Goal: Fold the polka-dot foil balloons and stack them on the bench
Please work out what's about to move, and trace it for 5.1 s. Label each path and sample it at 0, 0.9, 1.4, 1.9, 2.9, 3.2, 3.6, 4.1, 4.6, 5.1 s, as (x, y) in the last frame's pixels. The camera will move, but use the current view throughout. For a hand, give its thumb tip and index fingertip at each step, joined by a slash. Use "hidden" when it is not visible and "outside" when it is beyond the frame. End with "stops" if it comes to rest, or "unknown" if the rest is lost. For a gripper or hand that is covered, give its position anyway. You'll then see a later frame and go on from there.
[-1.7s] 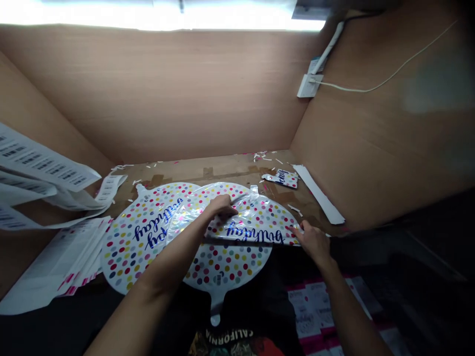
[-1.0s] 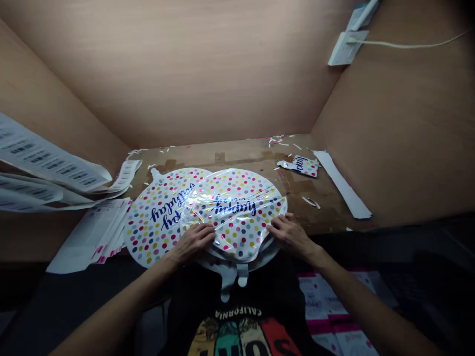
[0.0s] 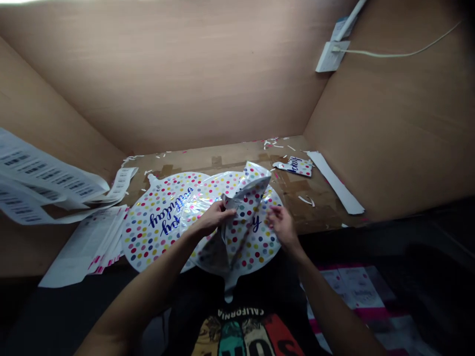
polka-dot birthday foil balloon: (243, 213) (238, 229) (247, 244) (239, 224) (301, 165) stops
polka-dot birthday foil balloon: (221, 194) (221, 194) (221, 194) (221, 194) (225, 215) (223, 215) (213, 216) (211, 220) (207, 217) (219, 196)
left hand: (238, 213)/(238, 213) (235, 233)/(235, 230) (241, 233)/(234, 241) (229, 211)/(231, 217) (226, 234)/(220, 242) (226, 228)/(220, 237) (217, 250)/(221, 248) (211, 262)/(217, 263) (221, 208)/(223, 205) unknown
right hand: (267, 213)/(268, 210) (246, 228)/(242, 219) (247, 228)/(246, 230) (246, 209)/(246, 211) unknown

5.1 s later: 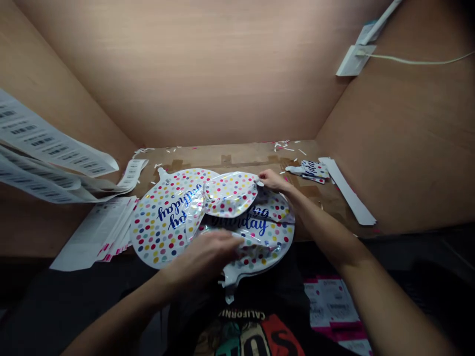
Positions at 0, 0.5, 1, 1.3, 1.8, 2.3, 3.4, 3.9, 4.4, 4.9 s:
polka-dot birthday foil balloon: (232, 194) (242, 197) (241, 195) (274, 193) (261, 218) (248, 224) (253, 222) (248, 229) (251, 248) (248, 215)
right hand: (257, 180)/(261, 182) (284, 212)/(281, 214) (279, 195)/(283, 197) (313, 202)/(318, 204) (302, 210)/(311, 197) (284, 235)/(276, 234) (264, 214)/(259, 206) (261, 212)/(256, 208) (258, 231)/(254, 234) (269, 193)/(267, 198)

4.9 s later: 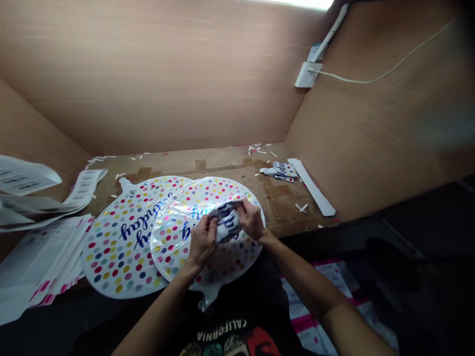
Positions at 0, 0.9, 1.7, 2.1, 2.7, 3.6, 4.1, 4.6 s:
polka-dot birthday foil balloon: (226, 222) (281, 174) stops
polka-dot birthday foil balloon: (206, 222) (207, 209) (212, 202) (229, 218) (236, 219) (230, 221) (229, 232) (227, 248)
left hand: (214, 218)/(214, 224) (210, 228)/(201, 236) (199, 213)/(194, 199) (204, 206)/(194, 198) (212, 225)/(214, 230) (227, 217)/(223, 215) (223, 226)/(222, 221) unknown
right hand: (244, 198)/(243, 202) (240, 229)/(233, 220) (253, 196)/(257, 201) (277, 217)/(285, 220) (263, 214)/(258, 205) (256, 215)/(260, 216) (237, 226)/(233, 217) (242, 218)/(239, 220)

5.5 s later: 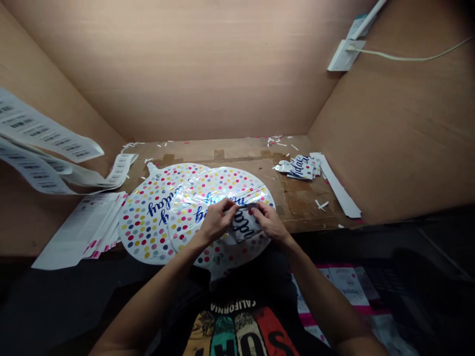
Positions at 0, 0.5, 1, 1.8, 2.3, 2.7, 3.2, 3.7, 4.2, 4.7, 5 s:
polka-dot birthday foil balloon: (243, 222) (296, 164) (298, 170) (295, 172) stops
polka-dot birthday foil balloon: (219, 206) (219, 206) (219, 206) (215, 203) (218, 211) (218, 197) (226, 185) (252, 196) (249, 202) (242, 214) (244, 208)
left hand: (238, 208)/(236, 214) (226, 233)/(230, 223) (233, 245)/(233, 227) (209, 233)/(209, 224) (207, 251)/(215, 247) (197, 211)/(192, 197) (195, 188)/(193, 184) (210, 189)/(203, 183) (231, 198)/(228, 199) (215, 232)/(220, 232) (216, 209)/(214, 213)
right hand: (252, 209)/(250, 213) (308, 158)/(310, 160) (279, 180)/(282, 169) (241, 221)/(249, 228) (246, 186)/(258, 192) (250, 206)/(254, 203) (263, 185)/(266, 189) (292, 198)/(297, 200) (281, 197)/(289, 178) (275, 228)/(264, 226) (272, 212)/(273, 215)

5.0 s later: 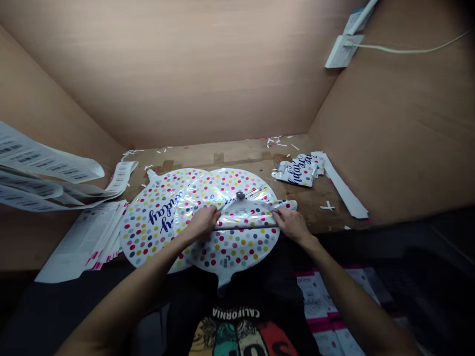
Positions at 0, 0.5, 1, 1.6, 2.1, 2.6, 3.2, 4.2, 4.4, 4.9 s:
polka-dot birthday foil balloon: (245, 214) (254, 210) (250, 230) (242, 224) (248, 225) (275, 199) (298, 176) stops
polka-dot birthday foil balloon: (230, 244) (230, 244) (230, 244) (230, 244) (230, 244) (230, 244) (230, 212) (236, 193) (249, 199) (246, 213)
left hand: (217, 215)/(215, 218) (249, 209)/(245, 210) (233, 213)/(228, 213) (235, 228)/(237, 223) (237, 230)/(241, 226) (229, 233)/(231, 220) (225, 235)/(218, 241) (216, 201)/(211, 187) (217, 199)/(211, 188) (235, 205)/(231, 205)
right hand: (275, 216)/(276, 219) (280, 209)/(285, 204) (256, 210)/(256, 209) (246, 226)/(243, 216) (254, 211)/(252, 212) unknown

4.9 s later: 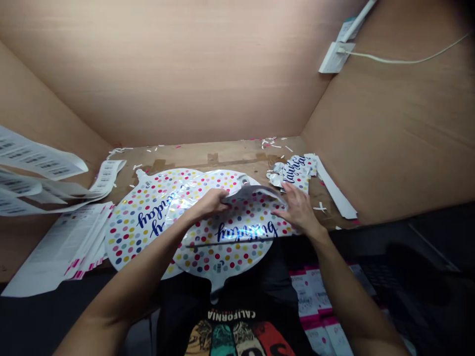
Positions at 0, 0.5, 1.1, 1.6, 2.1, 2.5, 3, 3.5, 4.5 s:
polka-dot birthday foil balloon: (241, 215) (226, 228) (232, 225) (232, 237) (233, 252) (233, 243) (240, 249) (232, 242) (298, 174)
left hand: (230, 206)/(226, 206) (201, 246)/(205, 248) (229, 219)/(225, 215) (231, 224)/(230, 219) (221, 223)/(228, 226) (231, 237)/(231, 237) (223, 237)/(228, 240) (232, 229)/(230, 223) (228, 260)/(232, 237)
right hand: (274, 205)/(280, 187) (262, 238)/(258, 240) (262, 218)/(267, 220) (243, 222)/(243, 220) (253, 218)/(252, 220) (241, 232)/(240, 223) unknown

